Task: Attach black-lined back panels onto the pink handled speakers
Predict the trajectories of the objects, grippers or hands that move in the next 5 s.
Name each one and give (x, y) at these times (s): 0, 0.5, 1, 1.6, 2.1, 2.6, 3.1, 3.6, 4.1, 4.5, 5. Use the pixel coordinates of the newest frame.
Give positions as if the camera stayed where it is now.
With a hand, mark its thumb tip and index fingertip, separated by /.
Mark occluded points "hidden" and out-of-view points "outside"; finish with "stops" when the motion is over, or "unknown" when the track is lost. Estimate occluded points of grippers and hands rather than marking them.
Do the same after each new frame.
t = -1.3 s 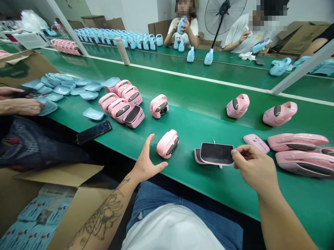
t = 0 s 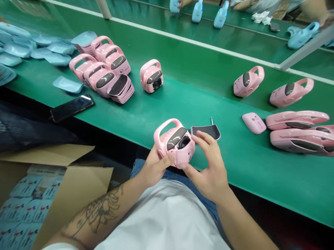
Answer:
pink handled speaker: (173, 142) (162, 134) (149, 137) (160, 158) (176, 156) (188, 146) (190, 144) (189, 147) (192, 151) (196, 157) (191, 178)
black-lined pink panel: (185, 154) (177, 175) (186, 174) (200, 174) (189, 161) (206, 154) (200, 155) (199, 158) (198, 161) (199, 167) (196, 190)
left hand: (177, 153)/(176, 129) (164, 140)/(164, 121) (143, 143)/(152, 128) (154, 171)/(164, 144) (175, 171)/(179, 143) (195, 163)/(191, 137) (196, 163)/(190, 136) (205, 168)/(193, 135) (193, 161)/(190, 139) (200, 164)/(202, 144) (194, 187)/(196, 167)
right hand: (181, 162)/(189, 139) (194, 187)/(188, 180) (153, 159)/(153, 154) (204, 187)/(196, 177) (186, 174)/(205, 145) (194, 167)/(218, 139) (188, 168)/(210, 139) (185, 170)/(206, 142) (194, 181)/(209, 151) (197, 180)/(197, 162) (196, 200)/(191, 189)

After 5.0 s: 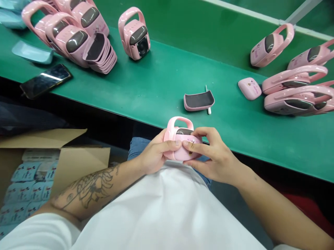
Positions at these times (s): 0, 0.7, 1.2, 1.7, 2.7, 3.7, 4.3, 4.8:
pink handled speaker: (181, 139) (169, 170) (167, 166) (169, 165) (160, 149) (164, 163) (163, 161) (160, 157)
black-lined pink panel: (186, 148) (170, 179) (171, 170) (171, 168) (161, 151) hidden hidden hidden
left hand: (184, 143)/(186, 130) (175, 172)/(179, 157) (167, 158)/(174, 154) (168, 156)/(173, 159) (152, 146)/(163, 144) (167, 175)/(172, 150) (168, 173)/(167, 149) (163, 166)/(162, 147)
right hand: (187, 158)/(181, 147) (176, 188)/(171, 175) (177, 184)/(173, 160) (176, 179)/(175, 163) (171, 155)/(162, 157) (166, 177)/(170, 149) (168, 170)/(168, 148) (166, 164)/(165, 146)

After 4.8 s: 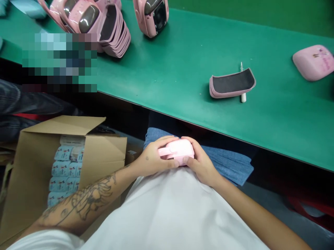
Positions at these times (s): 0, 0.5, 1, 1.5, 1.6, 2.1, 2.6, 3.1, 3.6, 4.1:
pink handled speaker: (177, 151) (173, 156) (182, 153) (188, 155) (187, 155) (183, 159) (185, 156) (208, 143) (220, 126) (280, 84)
left hand: (181, 161)/(179, 139) (179, 168)/(174, 143) (186, 174)/(181, 142) (193, 171)/(189, 145) (191, 171)/(188, 144) (191, 176)/(183, 148) (189, 171)/(186, 145) (195, 167)/(192, 123) (188, 98)/(202, 109) (253, 59)/(252, 50)
right hand: (184, 159)/(182, 139) (181, 164)/(177, 141) (182, 164)/(182, 138) (191, 166)/(190, 140) (190, 166)/(191, 140) (187, 169)/(187, 146) (188, 170)/(190, 141) (237, 147)/(214, 129) (196, 154)/(235, 112) (260, 108)/(278, 78)

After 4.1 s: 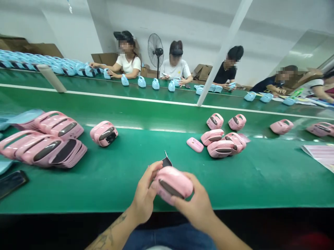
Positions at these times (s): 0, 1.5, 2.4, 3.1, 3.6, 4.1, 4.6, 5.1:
pink handled speaker: (173, 185) (190, 129) stops
pink handled speaker: (104, 133) (108, 133) (123, 152) (133, 200) (138, 203) (140, 204) (140, 212) (140, 243)
black-lined pink panel: (195, 144) (190, 149) (198, 155) (157, 202) (153, 207) (154, 210) (152, 220) outside
left hand: (157, 177)/(162, 164) (112, 141)/(101, 135) (128, 165)/(122, 141) (144, 219)/(141, 177) (147, 226)/(143, 182) (149, 231)/(143, 181) (147, 228)/(147, 190) (144, 247)/(153, 218)
right hand: (175, 196)/(177, 175) (193, 153)/(192, 143) (198, 157)/(197, 146) (148, 220)/(160, 176) (145, 230)/(158, 180) (145, 236)/(158, 181) outside/(155, 194) outside/(147, 232)

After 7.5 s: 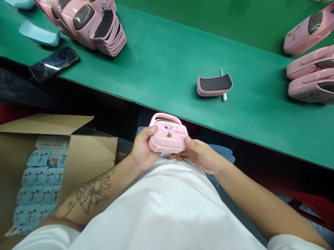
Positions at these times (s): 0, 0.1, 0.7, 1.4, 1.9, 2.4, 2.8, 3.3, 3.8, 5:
pink handled speaker: (168, 133) (168, 134) (173, 133) (175, 150) (176, 153) (184, 150) (188, 151) (241, 99) outside outside
black-lined pink panel: (170, 134) (170, 134) (170, 146) hidden hidden hidden hidden hidden hidden hidden
short stack of black-lined pink panels: (214, 85) (214, 85) (214, 85) (214, 85) (214, 85) (214, 85) (214, 85) (214, 85) (214, 85) (197, 64)
small white screwdriver: (223, 88) (223, 88) (223, 88) (223, 88) (223, 88) (223, 88) (223, 88) (223, 88) (223, 88) (221, 78)
left hand: (158, 126)/(172, 125) (157, 125)/(171, 124) (155, 142)/(168, 123) (169, 169)/(169, 139) (173, 175)/(170, 146) (175, 172)/(176, 135) (177, 171)/(182, 142) (222, 142)/(224, 100) (183, 89)/(184, 66) (190, 75)/(198, 57)
right hand: (184, 135)/(171, 147) (185, 133)/(169, 143) (178, 153)/(179, 137) (182, 171)/(182, 140) (186, 173)/(184, 144) (187, 174)/(189, 143) (182, 172)/(189, 142) unknown

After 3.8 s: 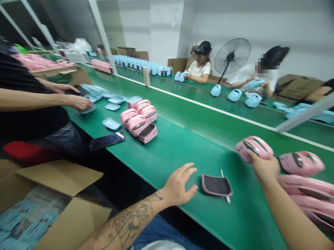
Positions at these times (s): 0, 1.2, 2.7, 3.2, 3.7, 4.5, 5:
pink handled speaker: (254, 149) (280, 147) (280, 147) (280, 147) (280, 147) (280, 147) hidden
short stack of black-lined pink panels: (217, 185) (205, 164) (219, 170) stops
small white screwdriver: (225, 189) (226, 181) hidden (284, 201) (284, 201) (284, 201) hidden
tall stack of black-lined pink panels: (148, 133) (148, 133) (148, 131) (147, 131) (149, 136) (191, 158) (192, 160)
left hand: (194, 187)/(195, 169) (199, 170)/(205, 159) (151, 140)/(148, 132) (147, 140)/(148, 131) (147, 143)/(152, 136) (187, 166)/(193, 161) (197, 172)/(192, 156)
right hand: (244, 147)/(250, 151) (227, 190)/(225, 178) unknown

